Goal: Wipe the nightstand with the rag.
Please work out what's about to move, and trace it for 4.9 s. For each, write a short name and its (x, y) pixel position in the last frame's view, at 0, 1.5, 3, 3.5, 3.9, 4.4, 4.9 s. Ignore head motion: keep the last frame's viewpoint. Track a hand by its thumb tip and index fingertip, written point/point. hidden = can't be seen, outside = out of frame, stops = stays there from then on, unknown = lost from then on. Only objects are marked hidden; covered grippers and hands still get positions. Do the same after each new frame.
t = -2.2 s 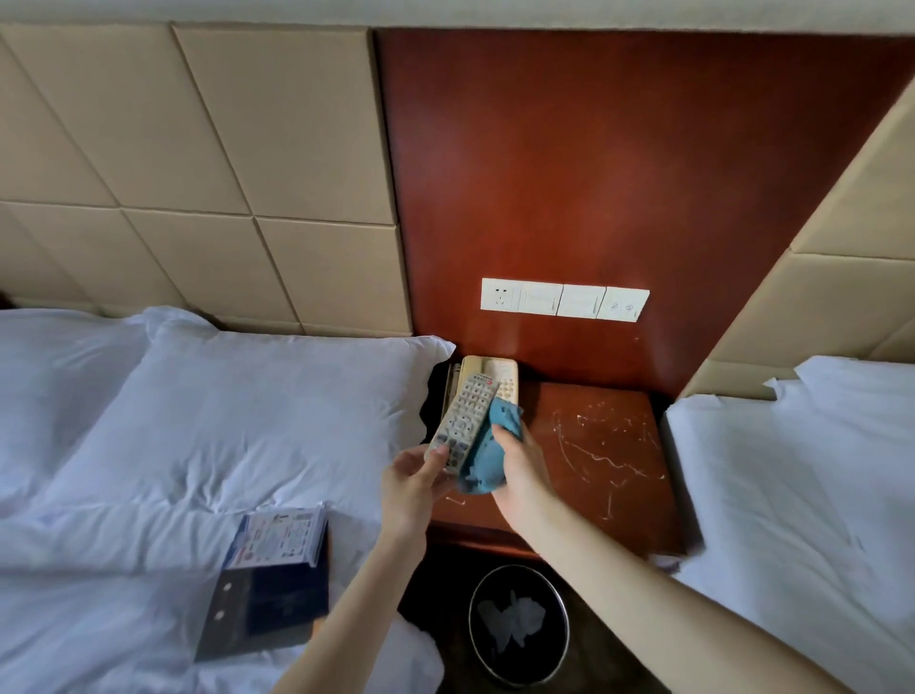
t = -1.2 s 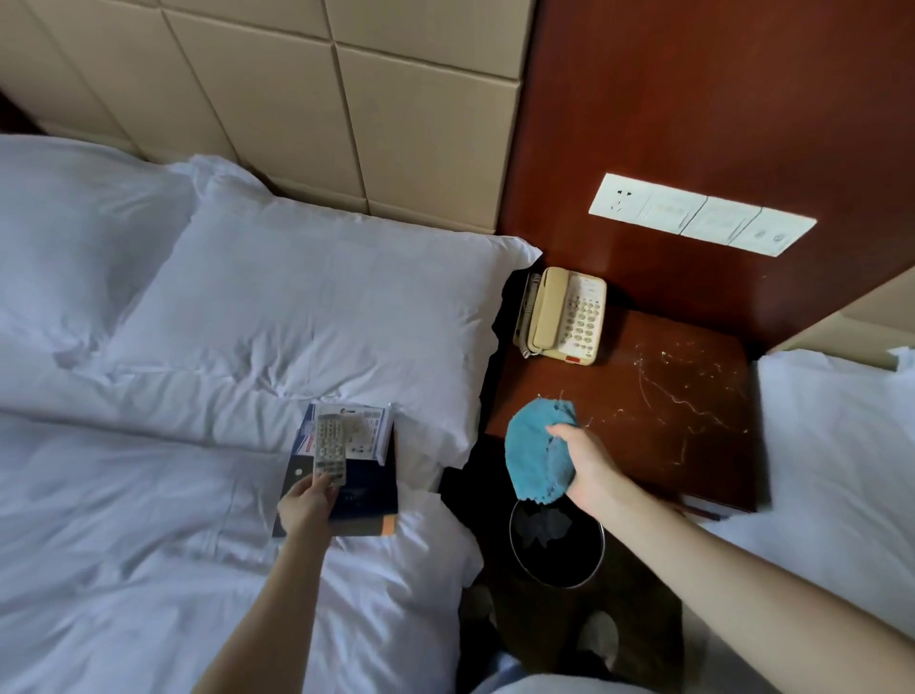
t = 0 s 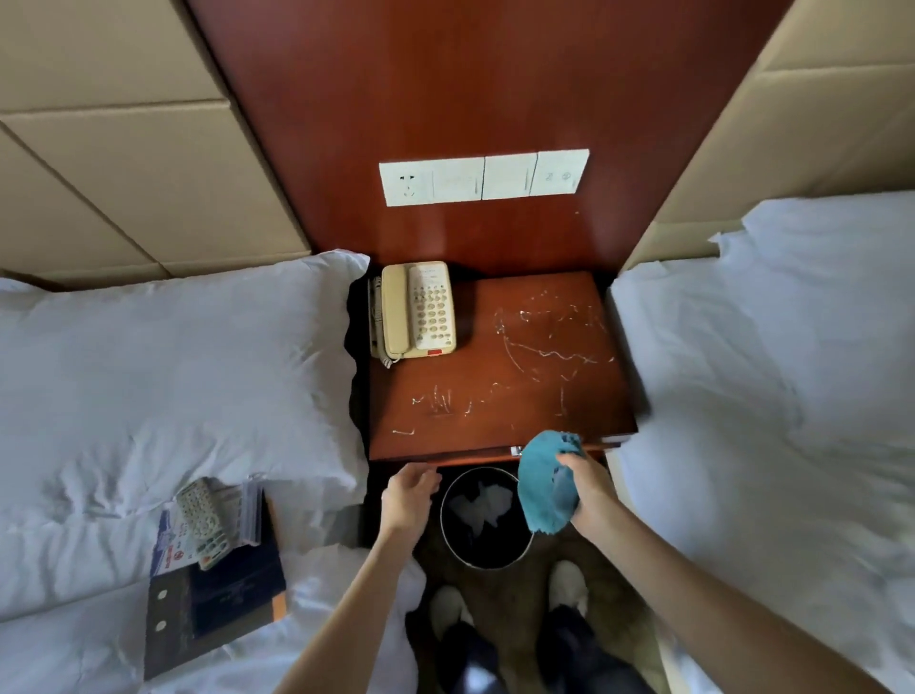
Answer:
blue rag: (548, 481) (492, 437) (585, 341) (573, 284) (575, 291) (590, 380) (556, 334)
left hand: (430, 474)/(439, 471) (424, 480)/(432, 469) (526, 447)/(543, 424) (525, 447)/(543, 424) (527, 446)/(543, 425) (523, 452)/(541, 427) (523, 454)/(544, 426)
right hand: (557, 451)/(558, 458) (484, 462)/(471, 430) (574, 357)/(573, 332) (562, 296)/(564, 275) (565, 305)/(565, 284) (579, 397)/(574, 372) (549, 350)/(538, 329)

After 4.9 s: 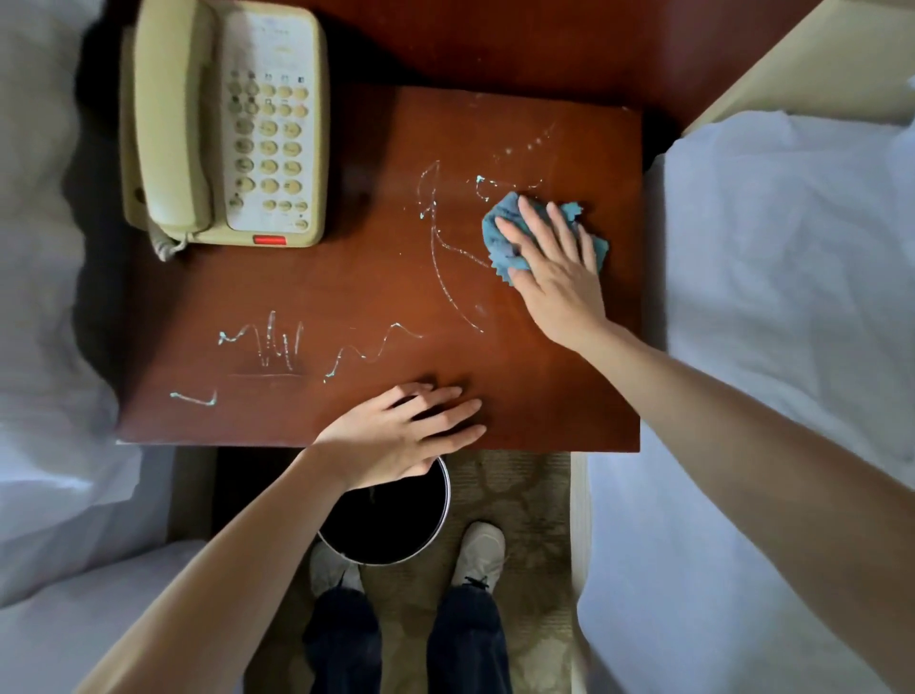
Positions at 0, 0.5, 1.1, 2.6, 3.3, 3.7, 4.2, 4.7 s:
blue rag: (538, 239) (581, 119) (607, 137) (489, 280) (490, 113) (457, 177) (494, 300) (491, 378)
left hand: (427, 457)/(473, 416) (430, 456)/(474, 414) (431, 457)/(475, 414) (433, 456)/(473, 413) (434, 457)/(475, 416) (434, 450)/(472, 416) (432, 450)/(471, 415) (361, 503)/(391, 459)
right hand: (516, 269)/(504, 222) (563, 138)/(560, 94) (588, 128)/(603, 95) (484, 313)/(446, 274) (477, 124)/(454, 82) (449, 217)/(417, 171) (481, 339)/(454, 295) (469, 413)/(451, 365)

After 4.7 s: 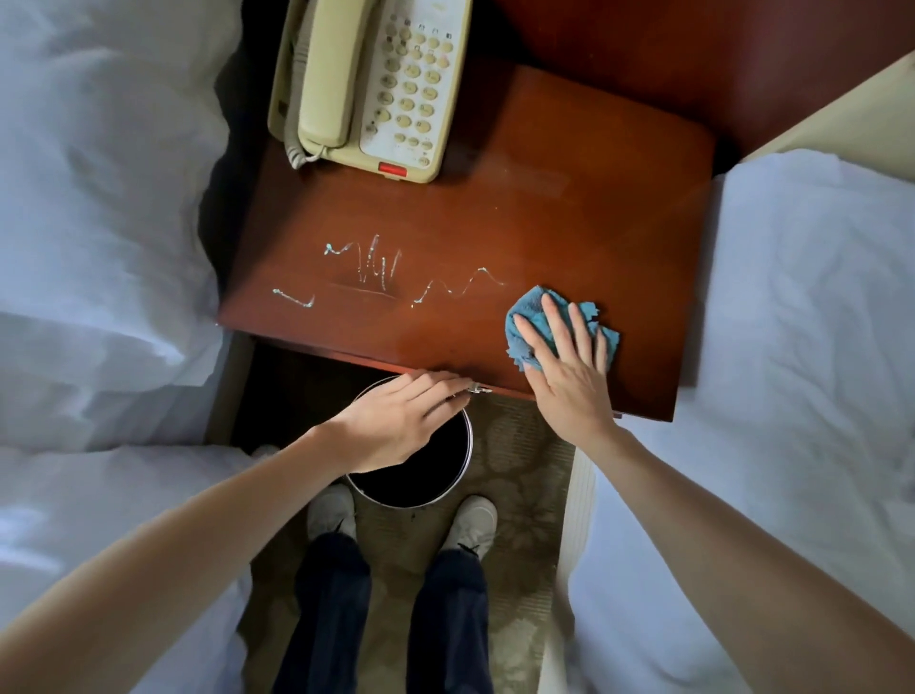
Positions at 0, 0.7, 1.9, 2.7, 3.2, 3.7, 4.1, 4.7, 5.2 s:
blue rag: (558, 332) (498, 245) (530, 90) (491, 283) (452, 294) (338, 239) (285, 274) (481, 341) (611, 372)
left hand: (426, 421)/(457, 387) (367, 399)/(388, 349) (352, 390)/(395, 341) (355, 394)/(392, 346) (267, 393)/(290, 344) (210, 369)/(231, 326) (167, 343)/(198, 307) (263, 364)/(273, 325) (274, 371)/(283, 324)
right hand: (531, 361)/(523, 315) (468, 270)/(465, 226) (498, 113)/(503, 70) (453, 312)/(461, 262) (410, 310)/(433, 265) (302, 272)/(299, 222) (260, 319)/(240, 268) (459, 382)/(442, 328) (577, 401)/(578, 350)

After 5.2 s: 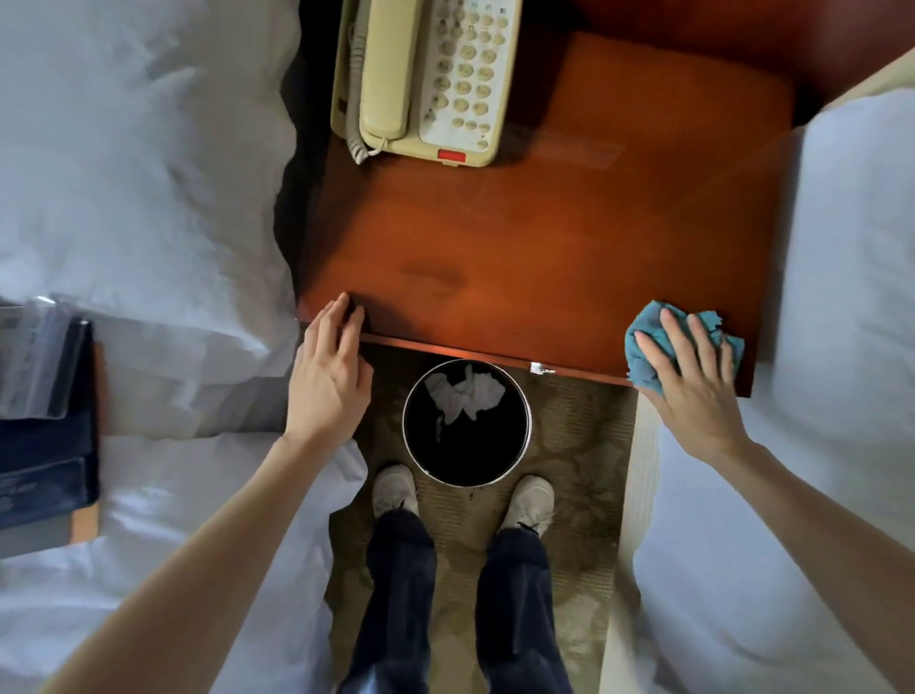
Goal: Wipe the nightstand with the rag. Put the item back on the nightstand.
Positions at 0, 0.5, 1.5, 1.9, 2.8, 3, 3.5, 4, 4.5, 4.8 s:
blue rag: (681, 348) (449, 305) (429, 314) (604, 333) (726, 367) (715, 399) (736, 316) (722, 342) (742, 345) (742, 345)
left hand: (350, 360)/(355, 315) (292, 418)/(303, 381) (344, 424)/(362, 398) (432, 399)/(450, 373) (494, 397)/(508, 340) (491, 406)/(503, 351) (467, 435)/(481, 389) (481, 443)/(490, 418) (485, 338)/(513, 324) (319, 300)/(377, 290)
right hand: (644, 379)/(645, 326) (435, 344)/(399, 292) (458, 336)/(392, 321) (596, 371)/(573, 329) (731, 415)/(747, 354) (711, 440)/(740, 379) (725, 351)/(751, 300) (730, 350)/(737, 316) (788, 392)/(749, 402) (714, 358)/(658, 357)

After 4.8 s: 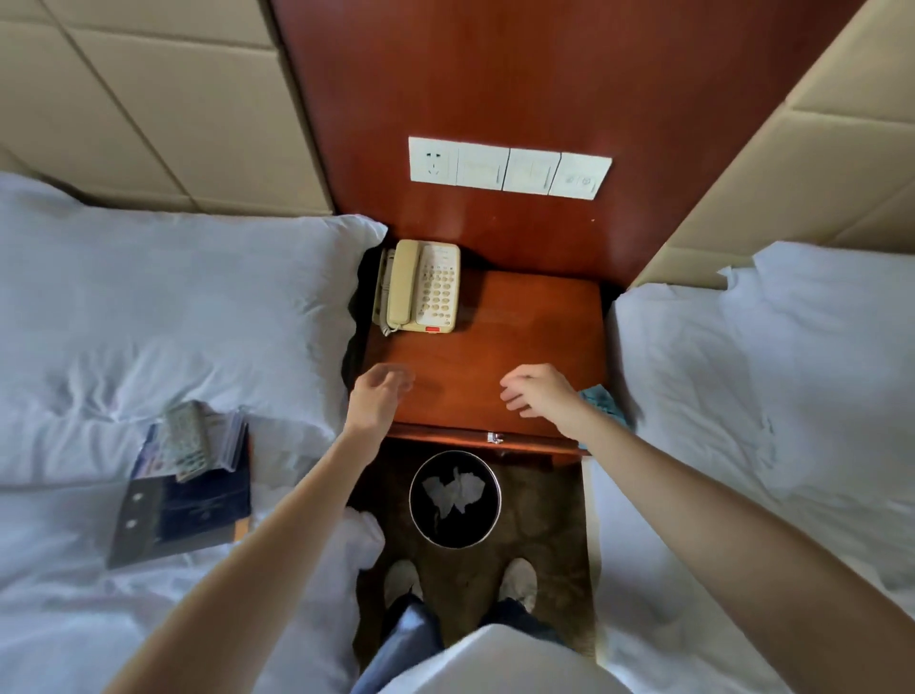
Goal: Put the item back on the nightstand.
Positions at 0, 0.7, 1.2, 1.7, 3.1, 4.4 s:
grey remote control: (186, 439) (186, 439) (184, 435) (185, 432) (424, 341) (422, 343)
acrylic sign stand with printed notice: (213, 442) (213, 442) (213, 442) (213, 442) (213, 442) (188, 445)
left hand: (396, 374)/(412, 370) (173, 483)/(185, 474) (195, 459)/(166, 461) (193, 450)/(162, 450) (322, 431)/(325, 422) (231, 456)/(215, 456)
right hand: (510, 382)/(498, 386) (328, 411)/(320, 421) (267, 447)/(261, 451) (292, 443)/(282, 443) (433, 336)/(441, 336) (296, 434)/(288, 436)

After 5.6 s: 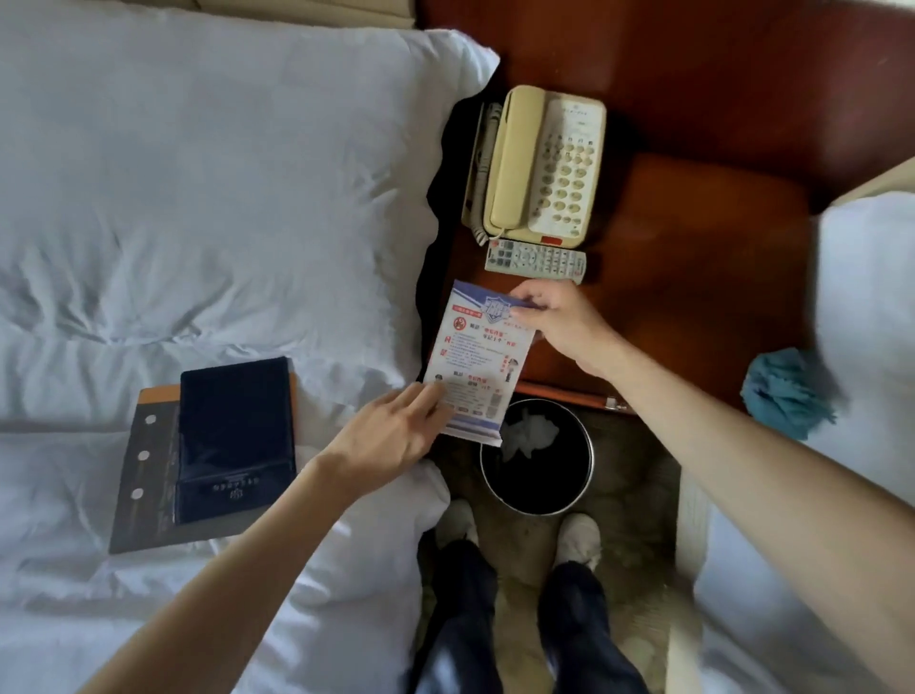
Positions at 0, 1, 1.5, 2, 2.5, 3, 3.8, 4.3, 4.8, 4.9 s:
acrylic sign stand with printed notice: (478, 361) (668, 122) (656, 119) stops
navy folder stacked with grey-orange booklet: (212, 452) (212, 452) (212, 452) (212, 452) (212, 452) (212, 452) (235, 442) (241, 448) (326, 418) (363, 406)
left hand: (420, 432)/(433, 421) (533, 391)/(536, 353) (533, 386)/(536, 348) (533, 383)/(536, 345) (515, 359)/(515, 340) (391, 417)/(391, 400) (211, 491)/(175, 475) (221, 476)/(192, 473) (323, 461)/(286, 457) (365, 447)/(324, 440)
right hand: (511, 315)/(500, 312) (738, 86)/(712, 76) (712, 84)/(692, 74) (732, 83)/(723, 55) (691, 208)/(670, 204) (494, 387)/(475, 390) (278, 486)/(288, 465) (272, 458)/(272, 456) (365, 429)/(355, 410) (411, 414)/(401, 397)

